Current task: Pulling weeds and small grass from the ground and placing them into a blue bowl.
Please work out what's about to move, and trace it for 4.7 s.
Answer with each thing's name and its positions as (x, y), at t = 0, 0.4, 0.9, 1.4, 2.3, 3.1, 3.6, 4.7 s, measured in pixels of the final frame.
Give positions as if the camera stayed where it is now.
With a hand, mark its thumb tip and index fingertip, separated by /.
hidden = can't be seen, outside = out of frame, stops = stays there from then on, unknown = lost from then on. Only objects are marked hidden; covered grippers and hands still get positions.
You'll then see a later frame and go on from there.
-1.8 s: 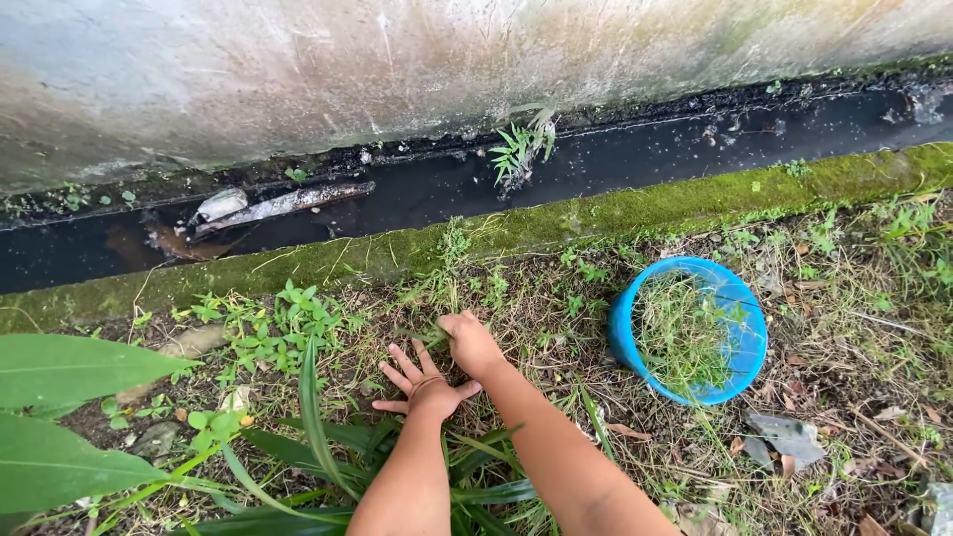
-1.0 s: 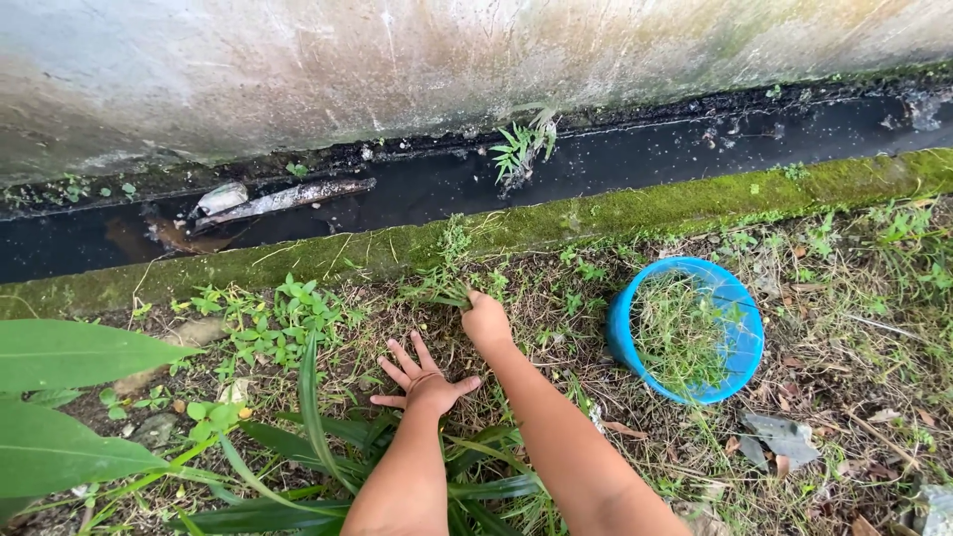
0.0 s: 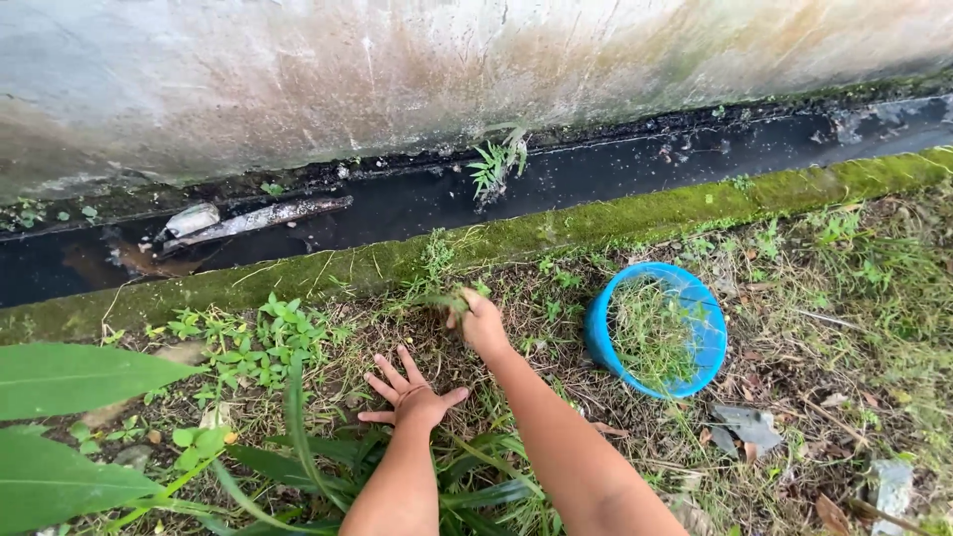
handful of green weeds: (450, 304) (444, 293) (493, 311) (517, 286) (426, 276) (402, 302) (479, 307) (399, 320)
right hand: (462, 305)/(450, 307) (453, 303)/(441, 297) (503, 332)/(488, 320) (513, 305)/(509, 285) (430, 313)/(438, 260) (416, 314)/(403, 302) (484, 324)/(482, 308) (423, 324)/(403, 311)

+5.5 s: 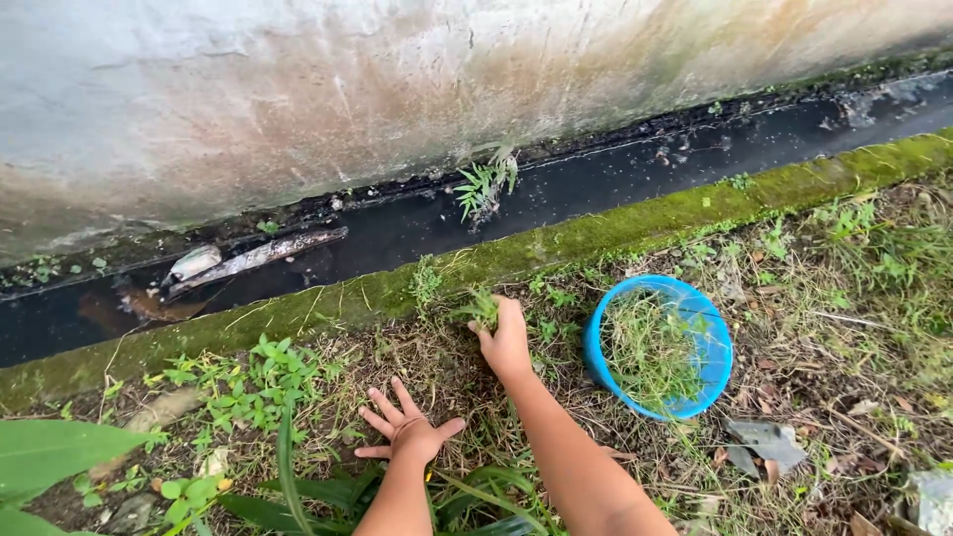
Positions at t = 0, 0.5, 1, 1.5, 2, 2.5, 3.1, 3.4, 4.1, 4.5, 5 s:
blue plastic bowl: (660, 347) (660, 347) (660, 347) (660, 347) (660, 347) (660, 347) (660, 347) (660, 347) (650, 346) (676, 361) (706, 367)
handful of green weeds: (481, 310) (463, 313) (494, 307) (526, 290) (539, 283) (513, 295) (629, 290) (721, 302) (654, 345) (676, 357) (725, 379)
left hand: (468, 425)/(392, 380) (469, 424)/(392, 381) (466, 424)/(390, 381) (464, 422)/(389, 378) (465, 421)/(389, 378) (466, 423)/(391, 382) (447, 416)/(373, 379) (573, 365)/(569, 353) (604, 372)/(582, 340) (637, 396)/(606, 353) (673, 412)/(636, 371)
right hand: (477, 326)/(488, 302) (479, 323)/(468, 303) (504, 327)/(502, 304) (506, 303)/(535, 290) (529, 297)/(543, 282) (492, 313)/(491, 299) (610, 325)/(618, 299) (695, 343)/(710, 302) (674, 369)/(661, 349) (692, 385)/(681, 377) (765, 405)/(744, 391)

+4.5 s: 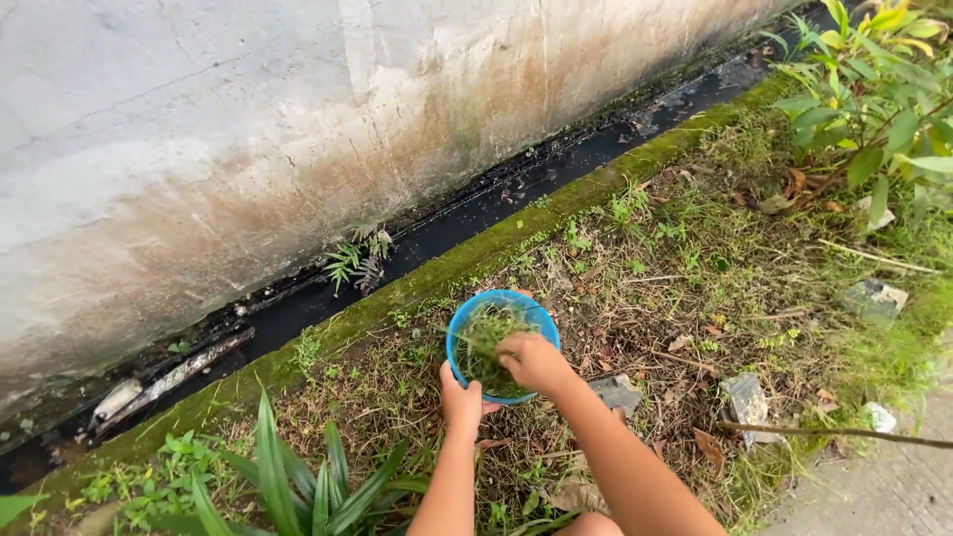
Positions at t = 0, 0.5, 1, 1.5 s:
blue plastic bowl: (502, 347) (522, 344) (521, 340) (512, 325)
handful of green weeds: (491, 342) (515, 345) hidden hidden
left hand: (474, 384)/(448, 358) (502, 387)/(473, 365) (500, 383)/(473, 365) (468, 379)/(458, 372)
right hand: (507, 359)/(503, 357) (547, 354)/(533, 350) (561, 360)/(559, 342) (563, 338)/(555, 314)

